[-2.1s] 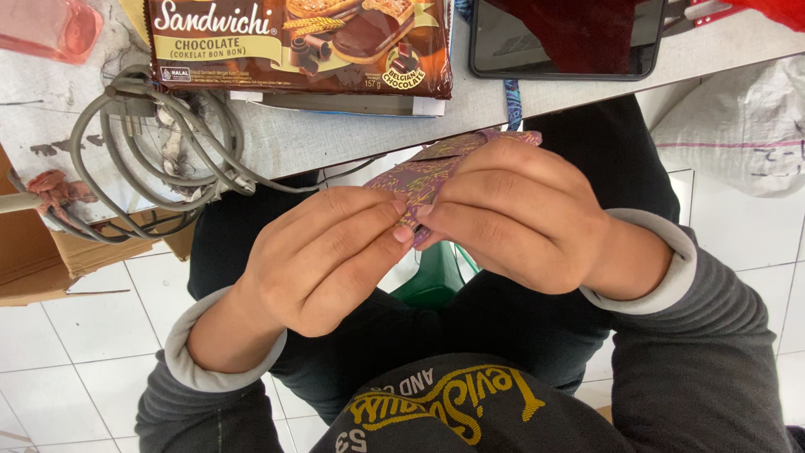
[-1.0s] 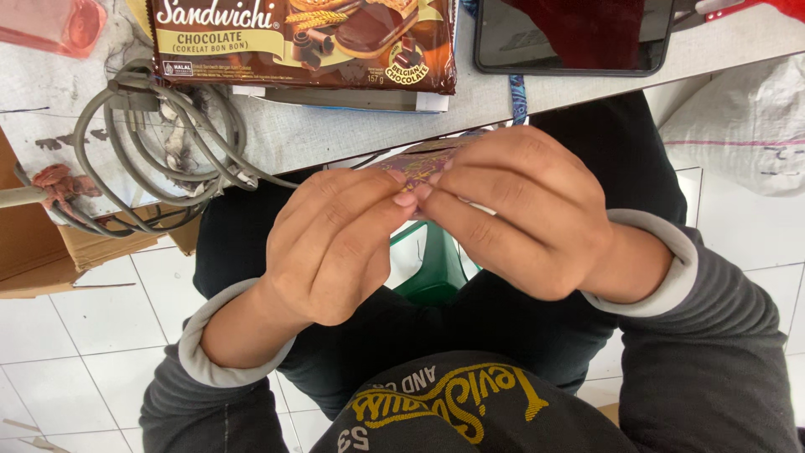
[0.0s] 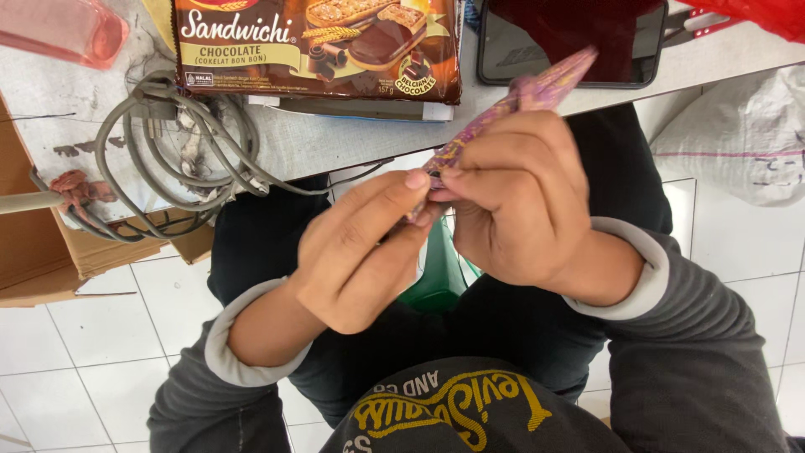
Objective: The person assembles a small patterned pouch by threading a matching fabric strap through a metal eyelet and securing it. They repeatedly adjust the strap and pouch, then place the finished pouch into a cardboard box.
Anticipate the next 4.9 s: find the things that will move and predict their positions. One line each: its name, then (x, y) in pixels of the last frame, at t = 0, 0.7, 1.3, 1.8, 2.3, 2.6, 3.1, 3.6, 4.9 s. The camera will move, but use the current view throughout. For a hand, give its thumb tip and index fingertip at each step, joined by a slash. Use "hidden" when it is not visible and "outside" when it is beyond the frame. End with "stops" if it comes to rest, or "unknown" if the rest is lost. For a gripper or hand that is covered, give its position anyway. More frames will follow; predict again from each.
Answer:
purple patterned fabric pouch: (484, 130) (471, 152) (450, 183) (437, 208) (457, 164) (459, 161) (456, 208) (418, 254) (412, 254)
left hand: (421, 201)/(412, 207) (406, 195)/(401, 200) (421, 198)/(419, 200) (414, 228)/(423, 239) (402, 221)/(393, 229) (402, 206)/(419, 206) (419, 229)/(433, 239) (402, 202)/(417, 155) (452, 290)/(449, 276)
right hand: (426, 162)/(456, 170) (437, 198)/(450, 189) (450, 195)/(447, 184) (434, 206)/(433, 206) (452, 216)/(442, 195) (450, 212)/(435, 191) (434, 223)/(428, 200) (429, 218)/(430, 202) (504, 271)/(501, 264)

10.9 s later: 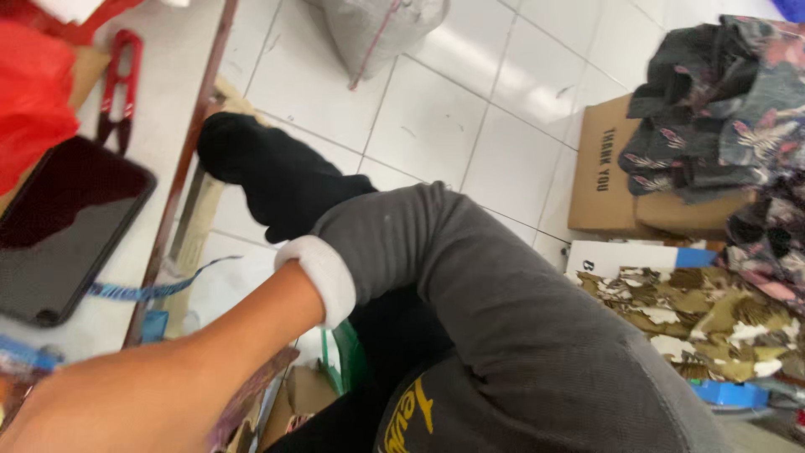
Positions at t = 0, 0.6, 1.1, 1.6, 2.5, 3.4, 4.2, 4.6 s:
purple patterned fabric pouch: (255, 393) (195, 324) (233, 310) (229, 305) (245, 314) (201, 321) (25, 367) (32, 377)
purple patterned fabric strap: hidden outside (15, 372) (66, 333) (133, 304) (63, 374) outside outside
left hand: (236, 363)/(215, 349) (183, 343)/(170, 335) (224, 316)/(209, 315) (240, 330)/(229, 335) (271, 338)/(257, 339) (200, 352)/(204, 346) (56, 386)/(81, 392) (68, 383)/(80, 389)

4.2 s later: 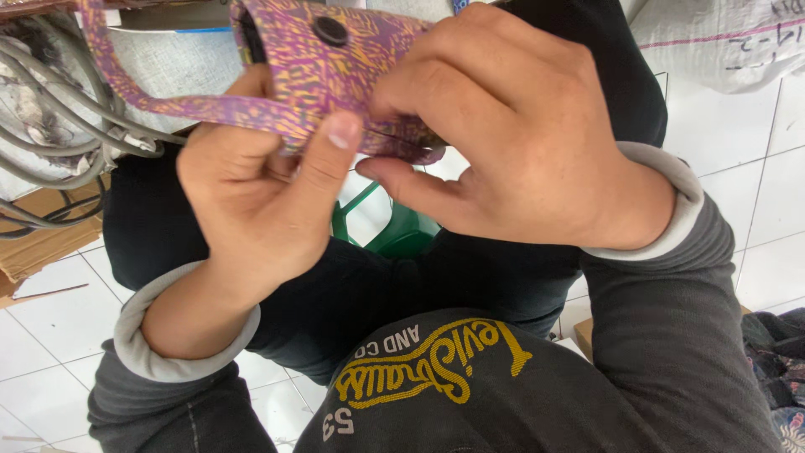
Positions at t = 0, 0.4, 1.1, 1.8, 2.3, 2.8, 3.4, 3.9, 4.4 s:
purple patterned fabric pouch: (352, 76) (336, 85) (344, 68) (381, 83) (353, 69) (346, 66) (367, 89) (345, 81) (355, 89)
purple patterned fabric strap: (176, 107) (159, 107) (143, 100) (234, 91) (229, 107) (206, 101) (255, 124) (286, 104) (300, 84)
left hand: (348, 118)/(343, 137) (352, 123)/(342, 132) (294, 100)/(312, 164) (366, 127)/(370, 162) (299, 109)/(327, 141) (280, 105)/(311, 145) (360, 147)/(328, 102) (371, 140)/(362, 131) (358, 132)/(351, 134)
right hand: (406, 152)/(399, 110) (407, 161)/(404, 134) (399, 133)/(396, 103) (414, 171)/(416, 158) (411, 165)/(421, 155) (427, 161)/(433, 143) (416, 132)/(406, 113) (391, 114)/(382, 98) (392, 109)/(383, 112)

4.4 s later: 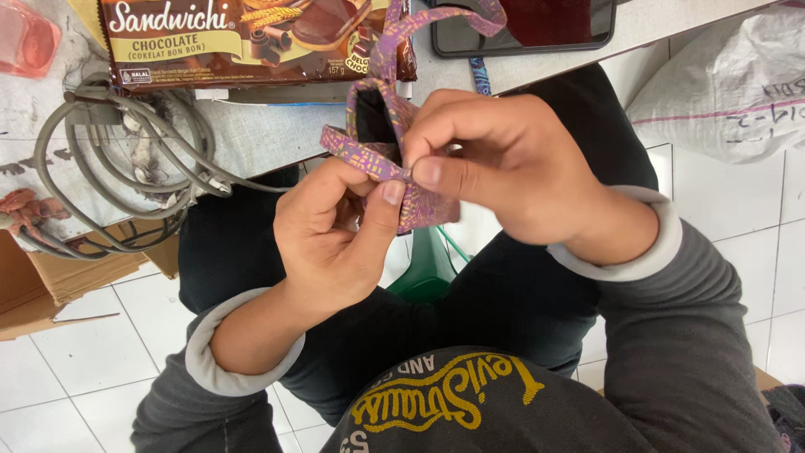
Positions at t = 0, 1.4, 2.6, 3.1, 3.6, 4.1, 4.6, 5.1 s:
purple patterned fabric pouch: (396, 157) (411, 172) (385, 126) (393, 129) (398, 130) (398, 131) (404, 125) (407, 128)
purple patterned fabric strap: (356, 154) (363, 161) (361, 143) (371, 149) (376, 150) (379, 152) (389, 146) (391, 146)
red-handled thread snips: hidden outside (478, 179) (473, 182) (483, 181) stops
left hand: (395, 188)/(390, 190) (399, 202)/(391, 204) (407, 174)/(395, 173) (417, 179)/(409, 161) (424, 184)/(410, 164) (420, 185)/(412, 174) stops
right hand: (424, 173)/(417, 174) (683, 9)/outside (488, 182)/(445, 176) (481, 181)/(446, 178) (468, 186)/(449, 183) (466, 193)/(453, 199) stops

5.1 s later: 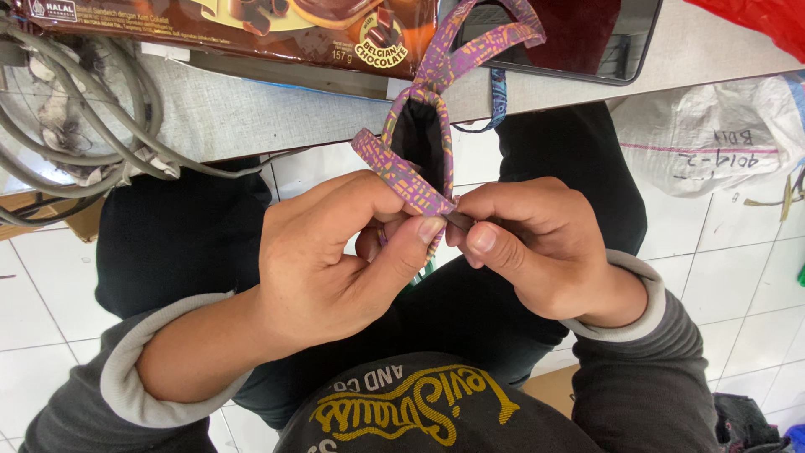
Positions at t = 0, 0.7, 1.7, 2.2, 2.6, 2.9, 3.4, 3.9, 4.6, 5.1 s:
purple patterned fabric pouch: (419, 157) (410, 152) (414, 154) (413, 156) (416, 158) (414, 157) (375, 204) (390, 219) (402, 194) (402, 176)
purple patterned fabric strap: (398, 174) (388, 175) (391, 174) (391, 177) (394, 177) (392, 176) (339, 206) (351, 203) (380, 195) (398, 189)
red-handled thread snips: (488, 226) (488, 226) (488, 225) (485, 230) (487, 227) (491, 228) (712, 117) hidden hidden hidden
left hand: (430, 222)/(423, 210) (423, 218)/(414, 206) (422, 220)/(417, 204) (421, 220)/(423, 203) (426, 222)/(423, 205) (425, 222)/(422, 206) (361, 235)/(348, 235) (380, 247)/(370, 250) (407, 246)/(404, 235) (426, 234)/(420, 220)
right hand: (474, 238)/(449, 229) (482, 239)/(448, 212) (476, 234)/(449, 229) (482, 235)/(443, 223) (473, 235)/(448, 221) (481, 237)/(464, 227) (700, 110)/(721, 94) (700, 81)/(714, 63) (440, 241)/(439, 244) (459, 224)/(442, 227)

